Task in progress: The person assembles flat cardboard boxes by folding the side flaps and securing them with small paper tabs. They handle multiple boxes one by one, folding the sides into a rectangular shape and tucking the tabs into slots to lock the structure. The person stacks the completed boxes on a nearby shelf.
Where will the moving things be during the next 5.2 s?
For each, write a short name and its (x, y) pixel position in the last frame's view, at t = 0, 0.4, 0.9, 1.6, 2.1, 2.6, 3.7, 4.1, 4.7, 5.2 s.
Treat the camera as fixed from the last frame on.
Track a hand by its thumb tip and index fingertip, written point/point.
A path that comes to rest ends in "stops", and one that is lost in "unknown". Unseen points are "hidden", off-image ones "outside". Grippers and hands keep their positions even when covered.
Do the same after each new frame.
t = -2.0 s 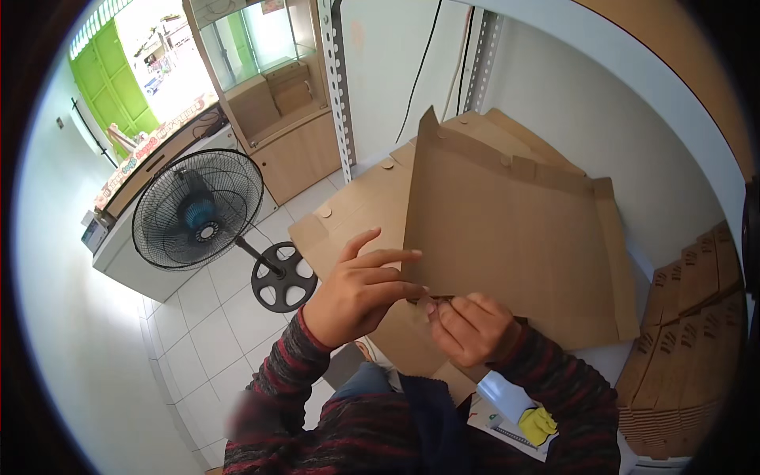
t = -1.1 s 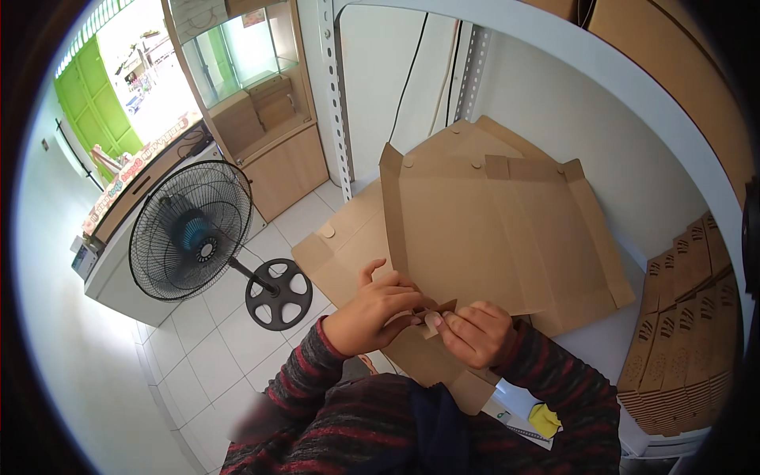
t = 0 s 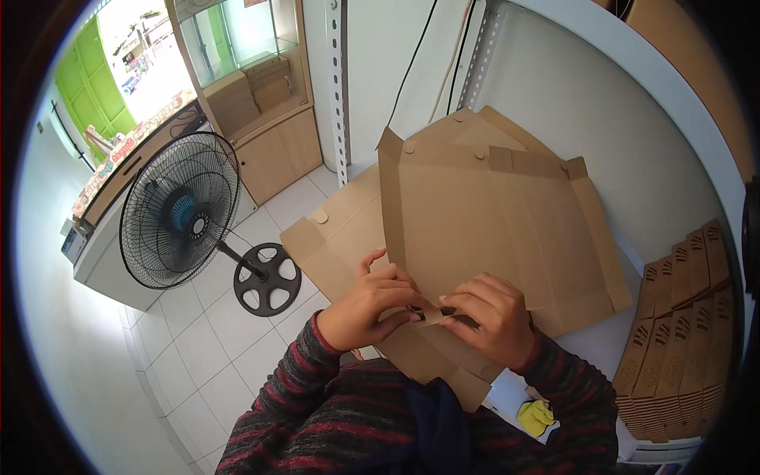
brown cardboard folding box: (505, 232) (506, 234) (505, 235) (506, 234) (506, 234) (490, 218) (503, 221) (501, 214) (505, 212) (494, 213)
left hand: (415, 319)/(427, 311) (418, 321)/(423, 315) (421, 306)/(417, 293) (426, 321)/(419, 311) (420, 321)/(419, 311) (375, 268)/(382, 249) (468, 300)/(472, 291) (483, 295)/(487, 281) (479, 283)/(487, 278) (459, 275)/(467, 271)
right hand: (445, 323)/(452, 305) (446, 319)/(456, 317) (449, 314)/(452, 307) (446, 317)/(446, 308) (446, 317)/(444, 313) (537, 312)/(545, 277) (500, 297)/(505, 291) (497, 301)/(501, 301) (502, 303)/(502, 302) (488, 301)/(491, 301)

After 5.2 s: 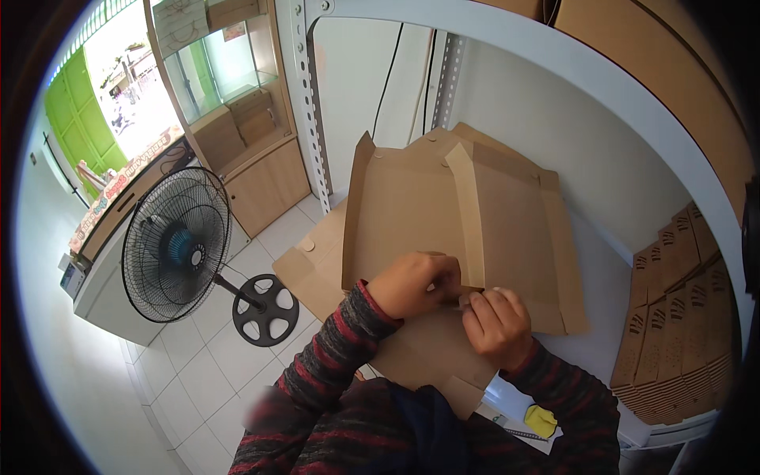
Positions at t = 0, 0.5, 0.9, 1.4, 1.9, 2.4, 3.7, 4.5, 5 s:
brown cardboard folding box: (469, 226) (464, 221) (462, 221) (458, 221) (458, 222) (456, 222) (464, 226) (463, 224) (507, 197)
left hand: (442, 288)/(449, 284) (445, 288)/(453, 285) (450, 293)/(464, 287) (448, 300)/(460, 294) (451, 303)/(460, 298) (450, 296)/(451, 290) (368, 222)/(359, 210) (352, 218)/(340, 219) (372, 262)/(364, 231)
right hand: (472, 310)/(474, 310) (472, 309)/(474, 315) (475, 306)/(473, 309) (473, 306)/(478, 296) (481, 299)/(482, 297) (478, 297)/(481, 294) (507, 303)/(502, 271) (528, 284)/(529, 256) (612, 223)/(621, 188)

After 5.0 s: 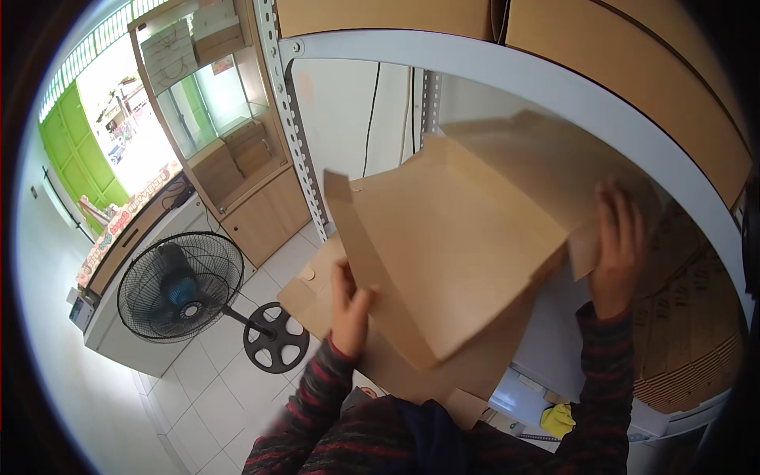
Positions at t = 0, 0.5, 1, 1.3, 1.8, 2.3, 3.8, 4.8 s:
brown cardboard folding box: (493, 211) (515, 231) (488, 268) (448, 243) (455, 228) (429, 254) (425, 229) (428, 234)
left hand: (370, 286)/(360, 257) (319, 249)/(346, 249) (397, 205)/(399, 198) (354, 189)/(355, 183) (387, 226)/(377, 211) (379, 306)/(346, 276) (506, 276)/(507, 270) (525, 288)/(528, 277)
right hand: (600, 223)/(606, 187) (607, 194)/(619, 171) (588, 189)/(579, 175) (570, 209)/(559, 208) (546, 247)/(550, 217) (505, 356)/(490, 304) (523, 328)/(530, 302) (538, 304)/(538, 299)

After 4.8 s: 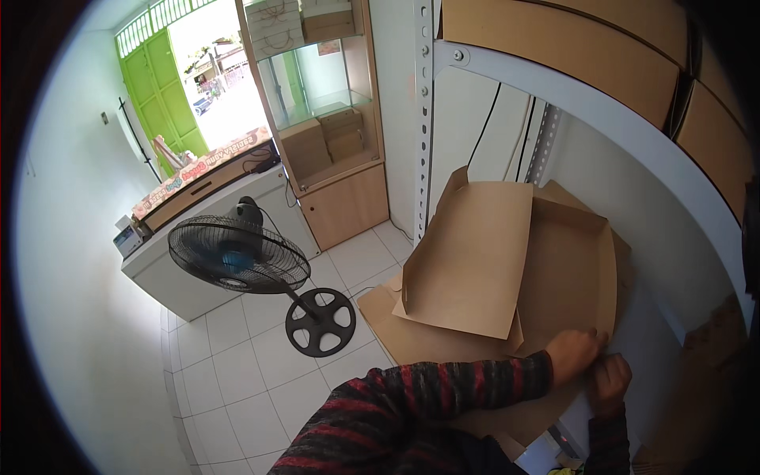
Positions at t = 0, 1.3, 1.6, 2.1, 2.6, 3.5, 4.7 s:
brown cardboard folding box: (517, 273) (524, 273) (523, 274) (523, 274) (523, 274) (521, 267) (533, 269)
left hand: (588, 351)/(594, 341) (583, 347)/(590, 346) (582, 347)/(589, 345) (586, 351)/(592, 345) (582, 363)/(585, 357) (588, 352)/(582, 349) (519, 318)/(531, 320)
right hand: (595, 369)/(597, 365) (597, 364)/(599, 368) (596, 363)/(599, 368) (596, 363)/(600, 367) (596, 365)/(602, 364) (594, 359)/(596, 359) (541, 353)/(541, 343)

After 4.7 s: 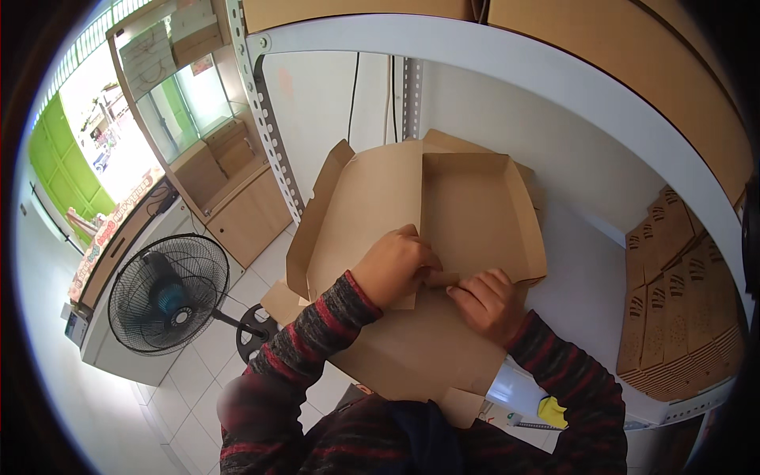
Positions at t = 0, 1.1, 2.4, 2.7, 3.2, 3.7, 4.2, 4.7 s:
brown cardboard folding box: (419, 220) (427, 227) (429, 227) (428, 225) (428, 227) (428, 226) (427, 227) (447, 234)
left hand: (422, 272)/(435, 270) (444, 273)/(450, 274) (457, 294)/(453, 280) (455, 288)/(452, 282) (455, 281)/(451, 275) (456, 279)/(450, 273) (456, 280)/(451, 275) (327, 308)/(347, 276)
right hand: (460, 299)/(455, 289) (466, 302)/(469, 301) (469, 293)/(471, 276) (468, 290)/(476, 281) (470, 283)/(474, 283) (472, 284)/(476, 282) (469, 285)/(476, 283) (514, 269)/(520, 262)

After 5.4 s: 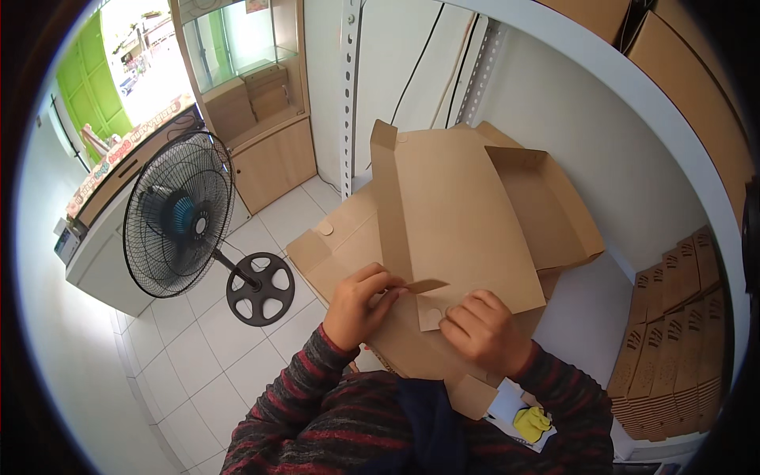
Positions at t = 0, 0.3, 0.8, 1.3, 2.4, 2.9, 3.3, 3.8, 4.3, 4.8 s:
brown cardboard folding box: (487, 222) (489, 224) (499, 221) (497, 218) (498, 217) (493, 216) (493, 212) (495, 211) (499, 232) (484, 233)
left hand: (399, 293)/(399, 285) (405, 291)/(407, 279) (440, 316)/(447, 307) (435, 316)/(450, 303) (437, 310)/(441, 304) (445, 308)/(444, 305) (422, 284)/(421, 242) (414, 251)/(418, 220) (492, 389)/(518, 372) (426, 165)/(410, 168)
right hand: (454, 331)/(453, 325) (453, 331)/(447, 321) (468, 325)/(466, 322) (465, 322)/(463, 317) (465, 305)/(473, 300) (462, 300)/(469, 304) (528, 261)/(532, 239) (559, 276)/(562, 261) (590, 220)/(607, 186) (578, 309)/(590, 291)

